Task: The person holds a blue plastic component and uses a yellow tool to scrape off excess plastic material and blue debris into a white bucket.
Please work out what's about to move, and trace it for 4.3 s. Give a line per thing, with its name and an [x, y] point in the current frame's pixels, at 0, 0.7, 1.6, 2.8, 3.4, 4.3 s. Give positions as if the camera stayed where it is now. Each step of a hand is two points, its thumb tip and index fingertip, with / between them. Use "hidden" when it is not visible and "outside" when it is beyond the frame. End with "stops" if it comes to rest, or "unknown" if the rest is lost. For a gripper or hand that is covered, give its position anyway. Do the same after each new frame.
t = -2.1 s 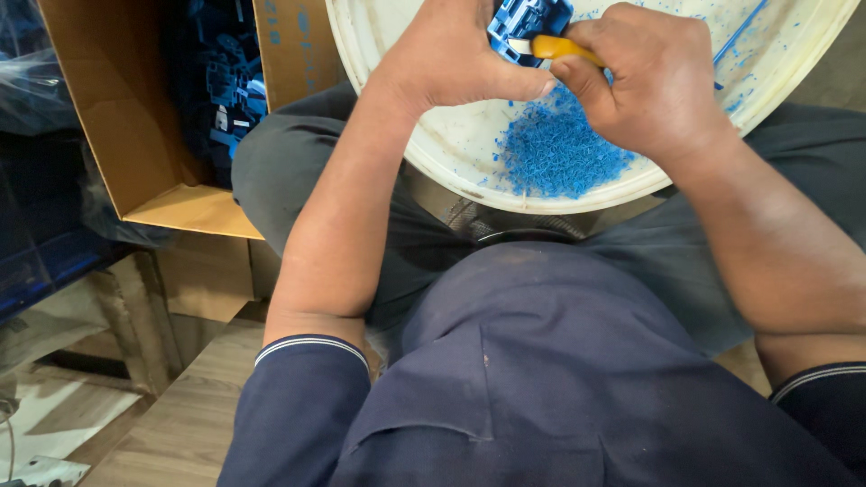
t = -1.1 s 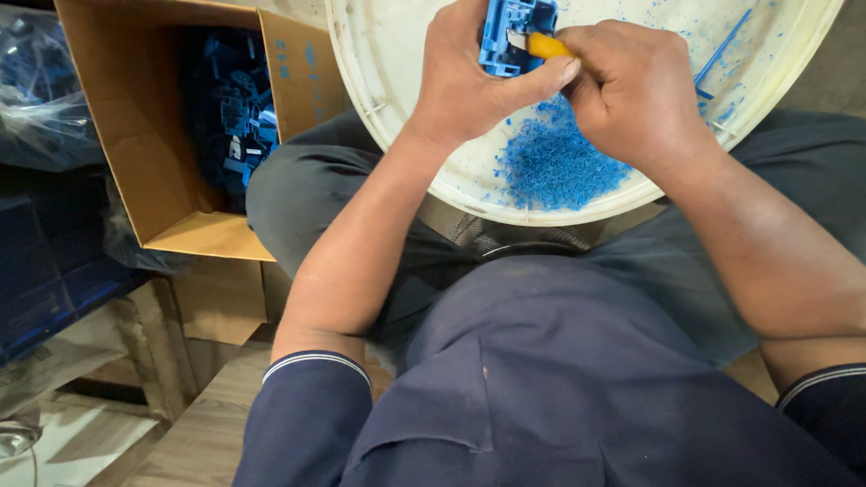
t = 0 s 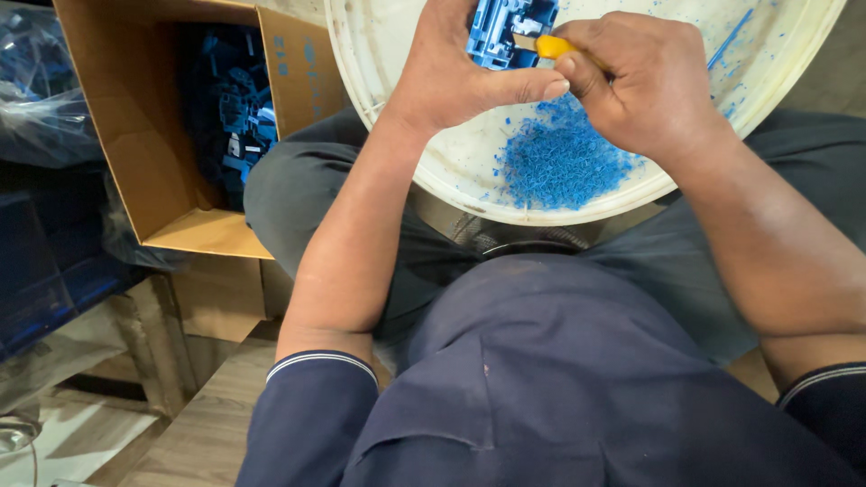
yellow utility knife: [558, 47] [551, 47] [550, 41] [556, 42] [552, 41] [557, 25]
left hand: [558, 92]/[536, 10] [556, 92]/[533, 4] [565, 67]/[523, 23] [538, 64]/[518, 19] [535, 65]/[518, 21] [576, 47]/[529, 0]
right hand: [564, 62]/[568, 42] [559, 64]/[560, 43] [571, 56]/[557, 33] [569, 43]/[568, 52] [561, 47]/[564, 46] [577, 33]/[573, 40]

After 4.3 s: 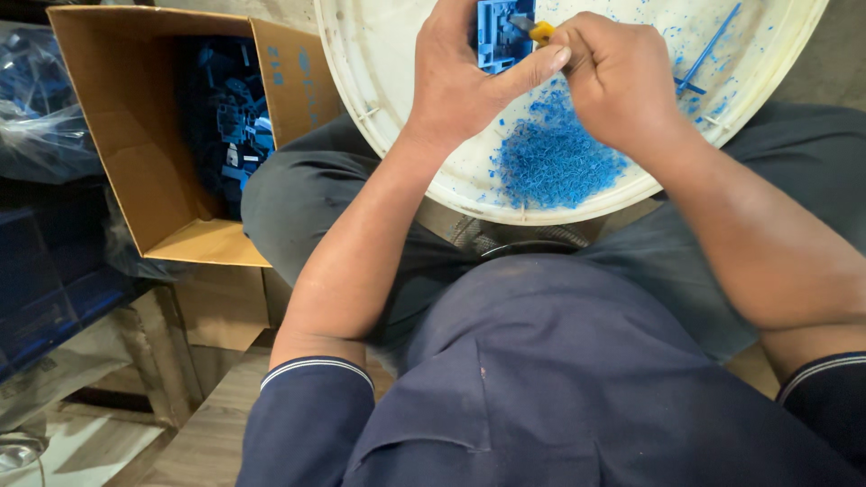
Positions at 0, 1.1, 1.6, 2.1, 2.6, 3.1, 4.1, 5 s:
left hand: [562, 54]/[515, 10] [564, 68]/[517, 26] [557, 60]/[523, 24] [555, 61]/[513, 25] [564, 55]/[520, 8] [558, 68]/[523, 18] [546, 70]/[523, 19] [546, 71]/[521, 18]
right hand: [564, 39]/[560, 47] [562, 51]/[555, 58] [552, 53]/[545, 79] [563, 45]/[556, 37] [560, 44]/[547, 31] [574, 45]/[558, 40] [563, 59]/[553, 41] [559, 57]/[550, 36]

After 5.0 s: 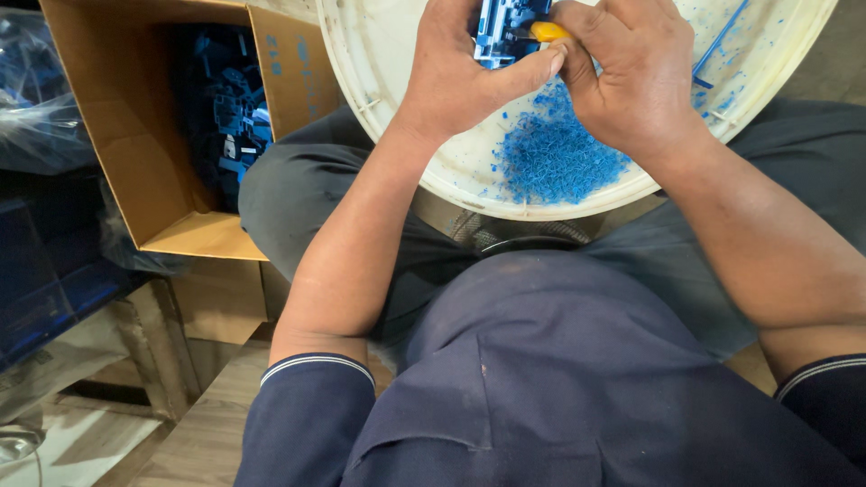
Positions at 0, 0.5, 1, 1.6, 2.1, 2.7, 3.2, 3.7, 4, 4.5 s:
blue plastic component: [510, 30] [508, 33] [511, 37] [513, 45] [503, 38] [514, 42] [515, 43] [473, 33] [487, 32] [493, 54]
yellow utility knife: [549, 31] [543, 33] [545, 46] [554, 54] [551, 34] [545, 47] [548, 50] [596, 28] [624, 15] [603, 12]
left hand: [556, 61]/[530, 4] [549, 56]/[525, 10] [538, 70]/[521, 18] [537, 99]/[531, 30] [550, 65]/[530, 23] [544, 88]/[531, 28] [543, 94]/[533, 28] [475, 91]/[464, 36] [522, 69]/[484, 12] [515, 86]/[511, 5]
right hand: [569, 47]/[560, 23] [557, 42]/[555, 43] [560, 56]/[570, 68] [558, 75]/[561, 53] [560, 51]/[549, 41] [554, 52]/[572, 66] [562, 61]/[566, 62] [614, 16]/[629, 23] [584, 22]/[595, 20] [570, 32]/[570, 14]

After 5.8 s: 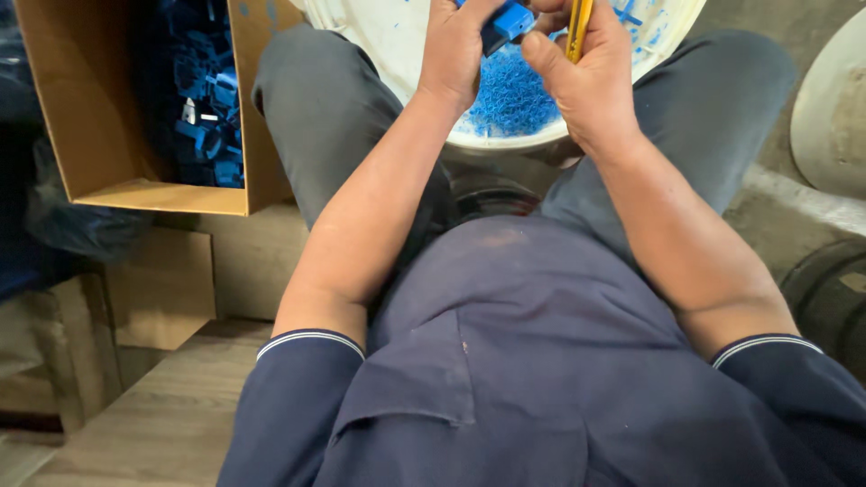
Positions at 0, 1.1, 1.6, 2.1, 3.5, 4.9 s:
blue plastic component: [502, 22] [479, 21] [477, 19] [476, 17] [477, 64] [479, 64]
yellow utility knife: [578, 27] [524, 29] [521, 35] [521, 48] [524, 51] [519, 45]
left hand: outside outside/[458, 7] unknown
right hand: [526, 40]/[543, 11] [530, 37]/[524, 29] [523, 37]/[517, 36] [523, 61]/[516, 37] [491, 71]/[526, 58] [482, 65]/[497, 41]

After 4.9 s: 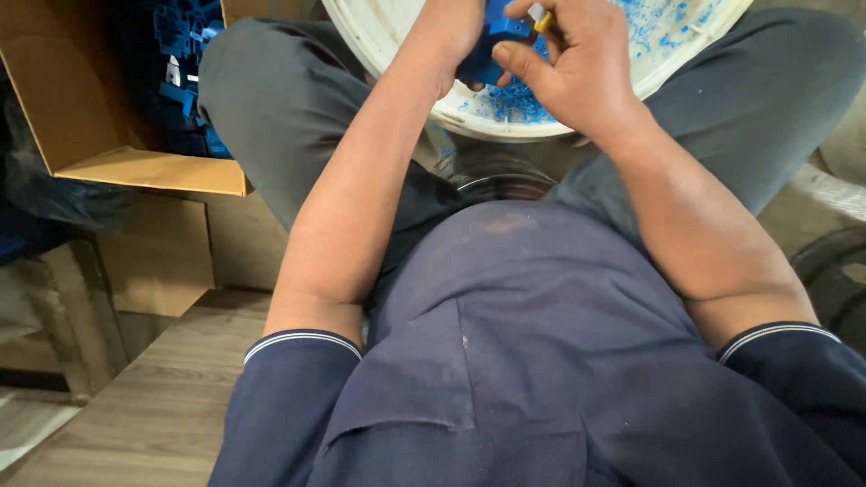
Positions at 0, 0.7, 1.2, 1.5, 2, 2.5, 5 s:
blue plastic component: [495, 41] [174, 94] hidden hidden hidden hidden hidden
yellow utility knife: [544, 23] [545, 51] [545, 44] [560, 41] outside outside outside
left hand: outside/[511, 27] [92, 26]/[69, 38] outside unknown
right hand: [501, 46]/[520, 18] [520, 75]/[519, 43] [547, 60]/[531, 31] [546, 66]/[546, 28] outside outside [488, 42]/outside

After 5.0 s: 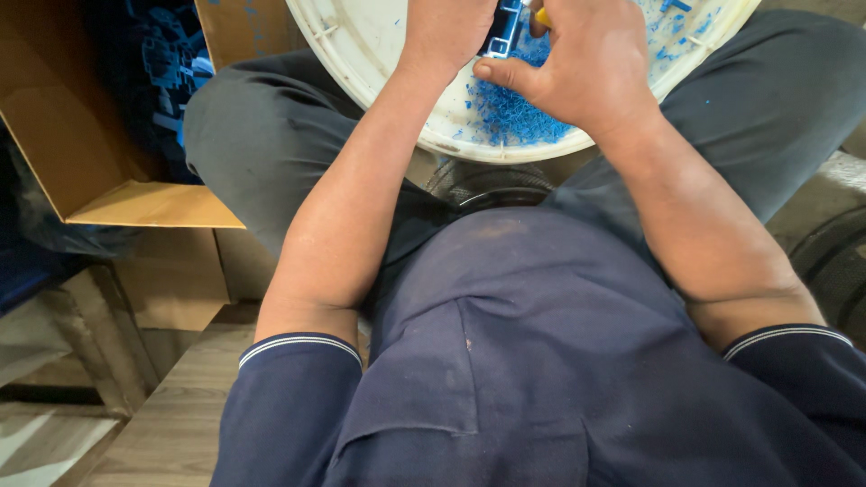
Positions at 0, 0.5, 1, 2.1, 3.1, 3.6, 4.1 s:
yellow utility knife: [543, 16] [535, 41] [535, 48] [573, 10] stops
blue plastic component: hidden hidden [507, 19] [521, 24] stops
right hand: [489, 75]/[540, 21] [493, 75]/[545, 55] [495, 62]/[550, 64] [515, 61]/[566, 30] [513, 59]/[564, 29] [511, 59]/[570, 31] [515, 53]/[565, 31]

